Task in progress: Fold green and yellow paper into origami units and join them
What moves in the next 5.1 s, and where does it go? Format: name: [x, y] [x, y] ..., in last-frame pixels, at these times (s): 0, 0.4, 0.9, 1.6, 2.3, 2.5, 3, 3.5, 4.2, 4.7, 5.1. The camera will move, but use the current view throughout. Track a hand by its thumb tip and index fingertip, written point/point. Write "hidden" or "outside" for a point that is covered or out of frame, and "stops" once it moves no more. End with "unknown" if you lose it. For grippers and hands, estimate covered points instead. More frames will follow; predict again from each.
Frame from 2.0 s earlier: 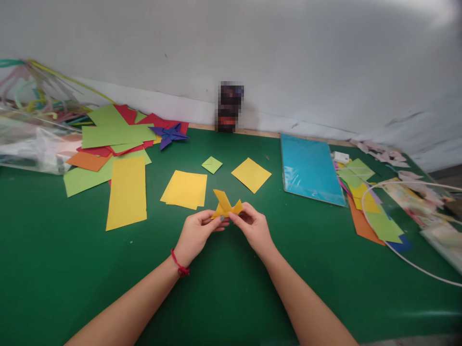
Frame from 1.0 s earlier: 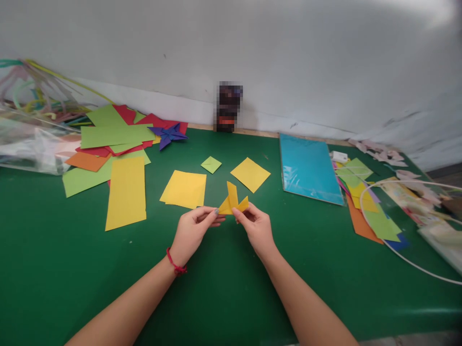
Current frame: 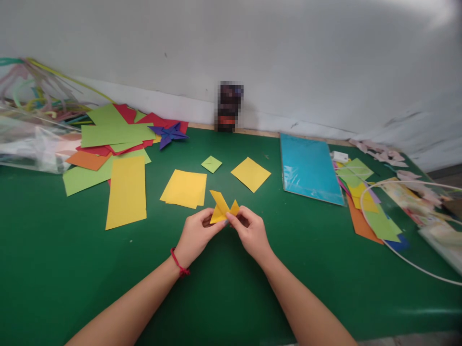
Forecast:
folded yellow origami unit: [223, 209] [224, 209] [231, 204] [224, 208] [225, 209] [240, 202] [227, 223] [225, 219] [225, 221] [226, 214] [228, 213]
left hand: [228, 221]/[227, 215] [227, 220]/[227, 218] [222, 212]/[222, 217] [228, 218]/[228, 219] [224, 217]/[223, 220] [215, 205]/[220, 217] [224, 216]/[222, 218] [224, 218]/[225, 214] [227, 220]/[225, 220] [227, 216]/[229, 215] [230, 221]/[228, 215]
right hand: [230, 214]/[232, 224] [230, 214]/[234, 224] [239, 207]/[242, 217] [231, 215]/[235, 224] [231, 215]/[236, 220] [241, 210]/[244, 214] [238, 219]/[229, 214] [235, 225]/[225, 228] [230, 228]/[223, 228] [230, 216]/[232, 216] [233, 215]/[237, 215]

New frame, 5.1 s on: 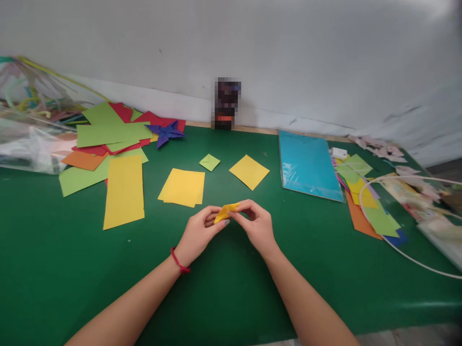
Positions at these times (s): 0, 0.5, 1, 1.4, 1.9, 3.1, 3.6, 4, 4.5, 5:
left hand: [228, 219]/[226, 213] [228, 218]/[225, 218] [228, 223]/[229, 213] [224, 218]/[226, 215] [220, 215]/[225, 223] [215, 207]/[221, 217] [221, 212]/[226, 223] [217, 211]/[225, 217] [217, 209]/[225, 221] [226, 215]/[227, 223]
right hand: [231, 213]/[235, 213] [232, 212]/[237, 213] [238, 207]/[244, 209] [237, 206]/[243, 210] [238, 206]/[244, 209] [237, 206]/[242, 209] [233, 209]/[239, 212] [237, 206]/[242, 209] [237, 206]/[242, 210] [229, 211]/[235, 214]

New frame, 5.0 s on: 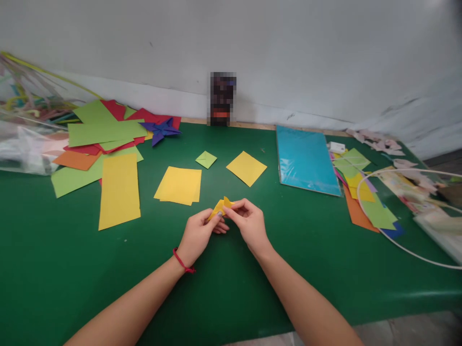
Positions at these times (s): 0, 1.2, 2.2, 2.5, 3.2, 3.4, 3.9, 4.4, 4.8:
folded yellow origami unit: [220, 208] [225, 209] [219, 217] [218, 225] [218, 220] [220, 216] [214, 202] [230, 192] [237, 190]
left hand: [223, 213]/[224, 220] [222, 215]/[224, 218] [219, 212]/[220, 216] [220, 217]/[218, 224] [217, 210]/[212, 223] [215, 206]/[211, 218] [211, 203]/[212, 207] [205, 171]/[203, 168] [209, 161]/[204, 155]
right hand: [226, 209]/[231, 211] [221, 213]/[221, 209] [221, 213]/[221, 222] [219, 221]/[222, 231] [221, 219]/[220, 226] [223, 213]/[221, 219] [225, 210]/[224, 210] [238, 194]/[234, 196] [246, 192]/[241, 192]

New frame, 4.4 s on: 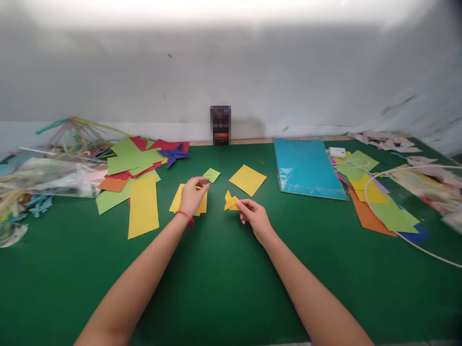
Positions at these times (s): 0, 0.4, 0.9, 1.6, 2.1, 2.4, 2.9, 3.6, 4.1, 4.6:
folded green origami unit: [212, 175] [215, 174] [213, 202] [217, 205] stops
left hand: [210, 186]/[209, 183] [214, 176]/[209, 172] [213, 205]/[211, 201] [214, 206]/[213, 203] [213, 206]/[211, 204] stops
right hand: [238, 203]/[236, 205] [245, 201]/[242, 202] [241, 200]/[242, 200] [237, 201]/[238, 198] [233, 207]/[233, 204] stops

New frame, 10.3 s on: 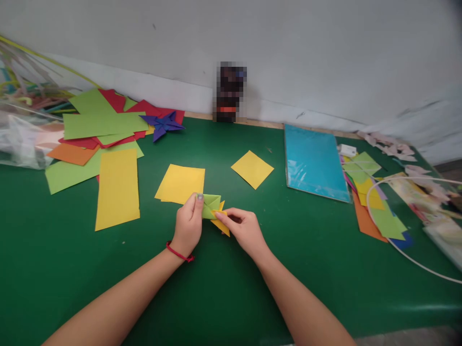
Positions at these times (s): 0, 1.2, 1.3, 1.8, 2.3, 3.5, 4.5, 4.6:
folded yellow origami unit: [220, 220] [225, 208] [226, 209] [224, 215] [224, 210] [224, 211] stops
left hand: [202, 197]/[200, 214] [209, 197]/[221, 196] [212, 200]/[220, 197] [218, 203]/[217, 203] [217, 200]/[219, 199] [214, 199]/[219, 197] [219, 205]/[222, 203] [218, 203]/[221, 203]
right hand: [218, 214]/[216, 221] [234, 211]/[224, 209] [235, 215]/[224, 205] [223, 217]/[222, 213] [231, 209]/[231, 211] [229, 208]/[223, 207] [227, 210]/[227, 211] [227, 211]/[229, 210]

